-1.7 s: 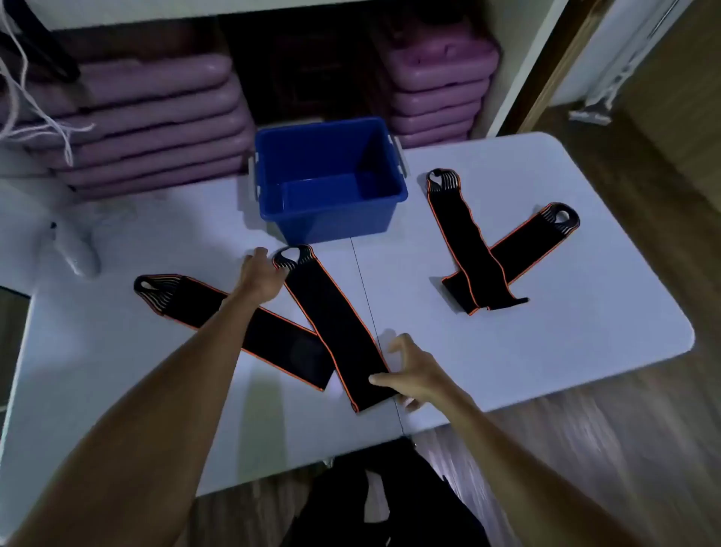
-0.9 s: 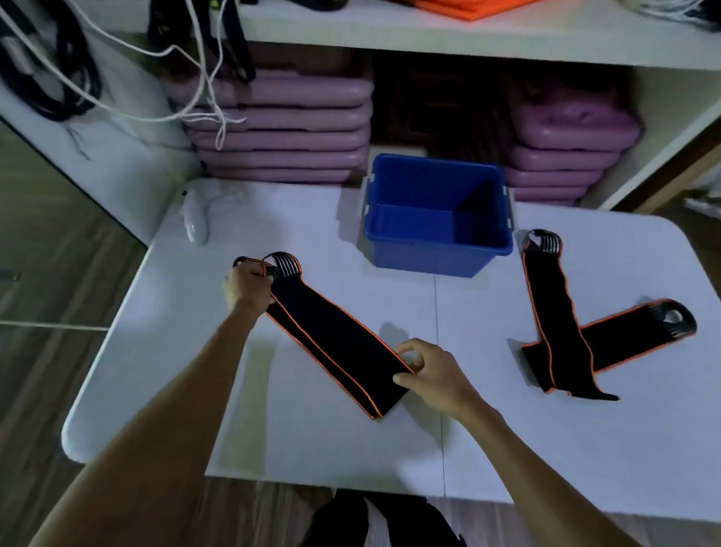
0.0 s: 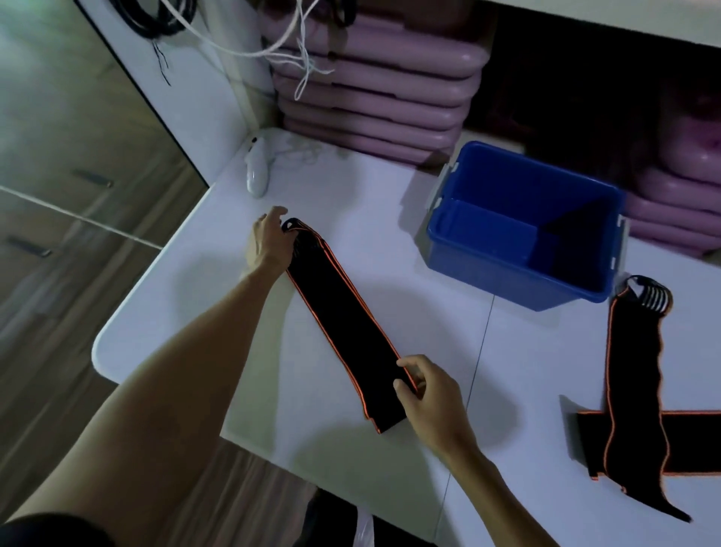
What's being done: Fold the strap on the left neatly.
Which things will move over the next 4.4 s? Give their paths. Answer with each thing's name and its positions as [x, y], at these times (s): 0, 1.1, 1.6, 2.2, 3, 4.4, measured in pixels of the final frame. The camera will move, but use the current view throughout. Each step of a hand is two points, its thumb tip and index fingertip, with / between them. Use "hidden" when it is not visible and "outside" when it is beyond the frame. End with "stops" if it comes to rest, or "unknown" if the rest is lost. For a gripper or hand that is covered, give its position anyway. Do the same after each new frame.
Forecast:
left hand: [291, 232]/[286, 211] [305, 258]/[280, 237] [297, 276]/[285, 265] [368, 343]/[367, 337] [347, 379]/[327, 370] [354, 288]/[328, 260]
right hand: [398, 380]/[395, 366] [367, 406]/[377, 370] [369, 410]/[368, 358] [383, 409]/[393, 349] [391, 360]/[405, 318] [378, 406]/[381, 342]

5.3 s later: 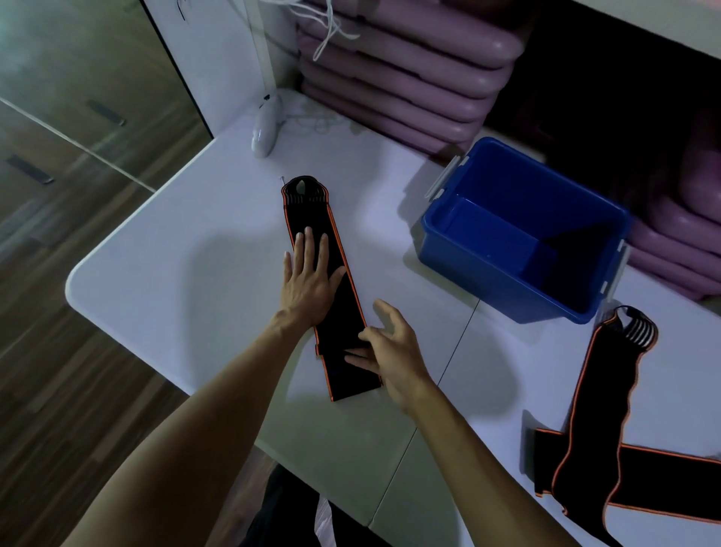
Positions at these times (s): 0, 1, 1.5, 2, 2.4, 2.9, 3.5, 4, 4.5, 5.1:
left hand: [341, 267]/[320, 234] [335, 340]/[335, 319] [336, 230]/[317, 203] [332, 316]/[332, 300] [335, 375]/[335, 353] [356, 370]/[339, 341] [364, 346]/[345, 287] [342, 358]/[347, 288] [338, 354]/[346, 288] [360, 375]/[344, 293]
right hand: [364, 331]/[375, 300] [358, 370]/[352, 346] [352, 377]/[347, 348] [356, 400]/[354, 355] [360, 381]/[358, 345] [355, 382]/[350, 337] [363, 352]/[355, 335] [361, 332]/[354, 324] [353, 333]/[351, 326] [353, 374]/[353, 346]

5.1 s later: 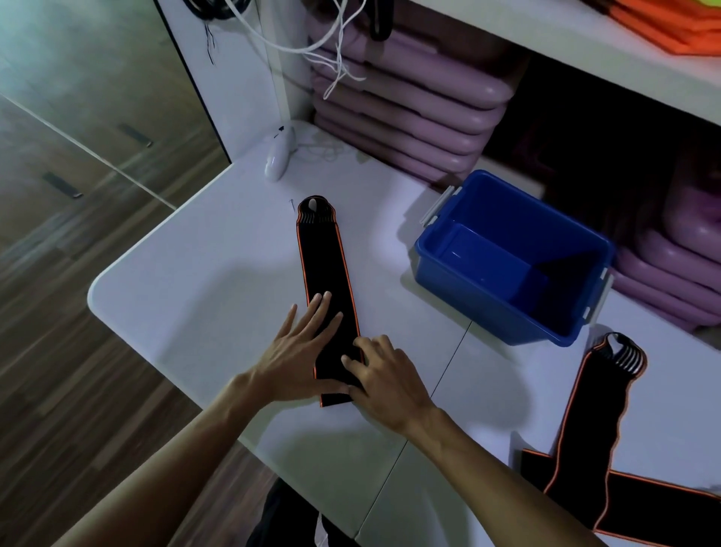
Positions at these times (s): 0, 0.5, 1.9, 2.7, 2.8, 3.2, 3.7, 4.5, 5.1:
black strap with orange trim: [331, 295] [329, 299] [329, 288] [326, 286] [326, 285] [325, 277] [323, 269] [322, 270] [312, 276]
left hand: [352, 386]/[341, 308] [336, 405]/[329, 360] [329, 371]/[326, 375] [328, 361]/[326, 350] [335, 377]/[326, 350] [329, 352]/[328, 345] [324, 310]/[321, 302] [319, 322]/[325, 311] [332, 324]/[322, 303]
right hand: [347, 387]/[348, 359] [357, 407]/[351, 360] [353, 375]/[351, 361] [348, 351]/[349, 344] [342, 357]/[350, 348] [347, 349]/[349, 341] [341, 311]/[342, 307] [342, 336]/[336, 310] [338, 300]/[337, 298]

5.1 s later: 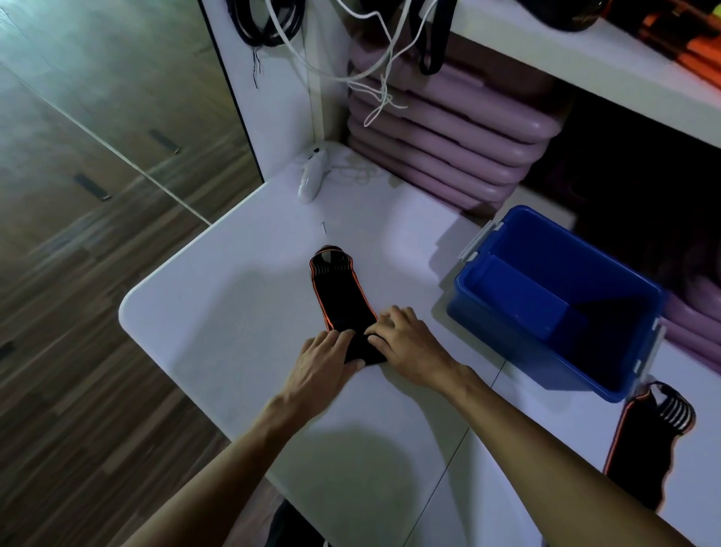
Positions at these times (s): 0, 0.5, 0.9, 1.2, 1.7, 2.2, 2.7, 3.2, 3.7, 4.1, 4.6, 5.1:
black strap with orange trim: [345, 306] [341, 310] [349, 311] [337, 316] [350, 317] [343, 310] [340, 304] [347, 317] [346, 314] [349, 313] [347, 321] [351, 309]
left hand: [365, 359]/[353, 334] [358, 357]/[349, 333] [347, 327]/[346, 316] [345, 340]/[343, 342] [345, 317]/[341, 282] [340, 365]/[345, 328] [338, 331]/[336, 321] [333, 305]/[324, 317] [327, 306]/[332, 307] [326, 305]/[330, 301] [334, 305]/[333, 305] [347, 317]/[342, 320]
right hand: [370, 333]/[368, 329] [357, 344]/[364, 336] [357, 361]/[363, 331] [362, 363]/[356, 339] [353, 376]/[353, 344] [348, 355]/[346, 333] [347, 318]/[349, 318] [351, 320]/[357, 322] [344, 328]/[355, 296] [355, 336]/[365, 296] [338, 362]/[354, 326] [354, 316]/[363, 299]

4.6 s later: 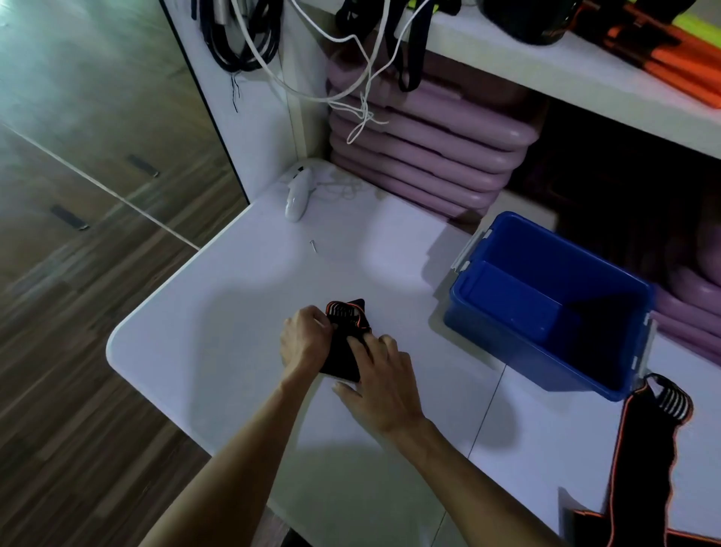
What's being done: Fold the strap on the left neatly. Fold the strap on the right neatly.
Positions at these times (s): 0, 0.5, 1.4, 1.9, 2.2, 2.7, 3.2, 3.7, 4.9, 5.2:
black strap with orange trim: [345, 338] [348, 326] [430, 352] [456, 347] stops
black strap with orange trim: [643, 471] [643, 471] [643, 471] [643, 471] [643, 471] [643, 471] outside outside outside outside
black strap with orange trim: [687, 541] [687, 541] [687, 541] [687, 541] [687, 541] [687, 541] outside [660, 539] [622, 517] [618, 507]
left hand: [330, 324]/[330, 325] [345, 336]/[340, 340] [426, 370]/[426, 338] [459, 359]/[456, 337] [449, 364]/[447, 328] [543, 493]/[565, 477] outside outside [580, 539]/[598, 531] [580, 528]/[577, 484]
right hand: [340, 383]/[353, 344] [352, 334]/[359, 316] [432, 372]/[447, 349] [460, 367]/[474, 362] [465, 375]/[498, 360] [613, 505]/[643, 497] outside outside outside outside

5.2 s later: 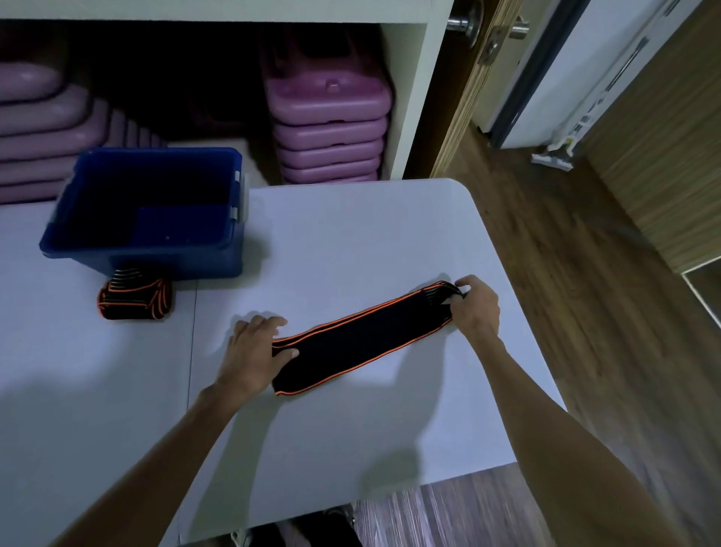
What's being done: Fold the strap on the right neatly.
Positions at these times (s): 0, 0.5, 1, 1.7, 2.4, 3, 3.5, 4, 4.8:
black strap with orange trim: [363, 339] [324, 344] [316, 338] [318, 333] stops
black strap with orange trim: [358, 317] [308, 330] [297, 333] hidden hidden hidden hidden hidden hidden
left hand: [294, 353]/[284, 325] [273, 392]/[255, 408] [281, 397]/[286, 393] [302, 410]/[299, 390] [343, 284]/[344, 272] [348, 257]/[341, 240] [350, 254]/[342, 240] [342, 262]/[346, 253] [297, 422]/[301, 403]
right hand: [462, 298]/[458, 283] [389, 259]/[376, 250] [336, 389]/[348, 373] [334, 415]/[331, 382] [291, 416]/[304, 399] [288, 439]/[312, 412] [309, 440]/[318, 396] [319, 436]/[319, 408] [329, 424]/[326, 409]

